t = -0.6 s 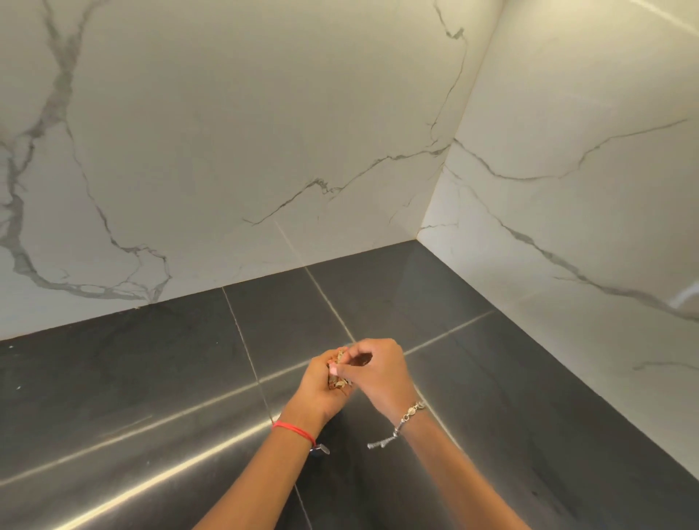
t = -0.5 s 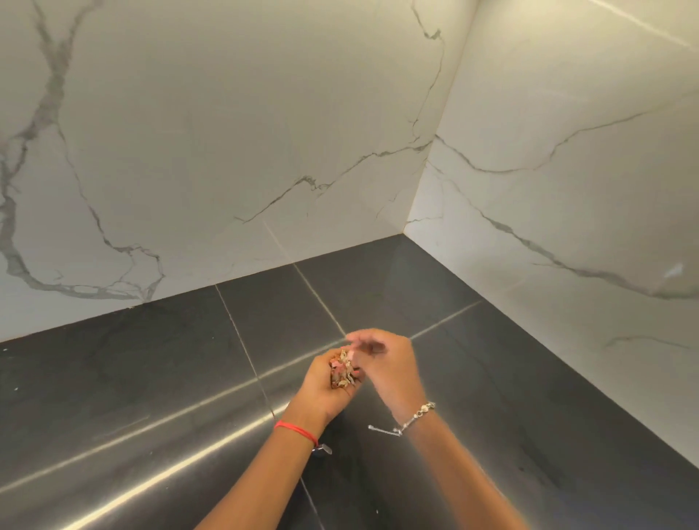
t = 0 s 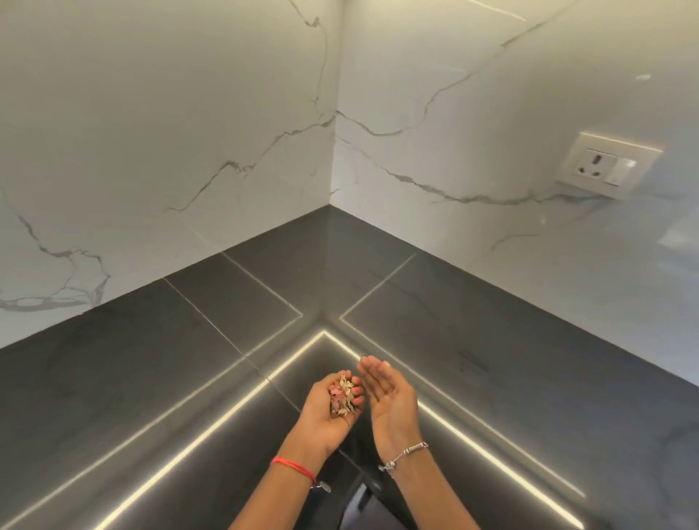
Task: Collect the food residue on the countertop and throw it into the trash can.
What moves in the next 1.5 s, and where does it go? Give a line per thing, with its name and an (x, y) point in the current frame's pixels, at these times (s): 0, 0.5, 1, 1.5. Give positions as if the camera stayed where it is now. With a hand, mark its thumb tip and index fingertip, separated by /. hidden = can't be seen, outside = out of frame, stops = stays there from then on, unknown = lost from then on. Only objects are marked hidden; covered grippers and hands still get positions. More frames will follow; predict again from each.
handful of food scraps: (342, 397) outside outside outside
left hand: (352, 377)/(354, 377) outside outside outside
right hand: (378, 366)/(364, 359) outside outside outside

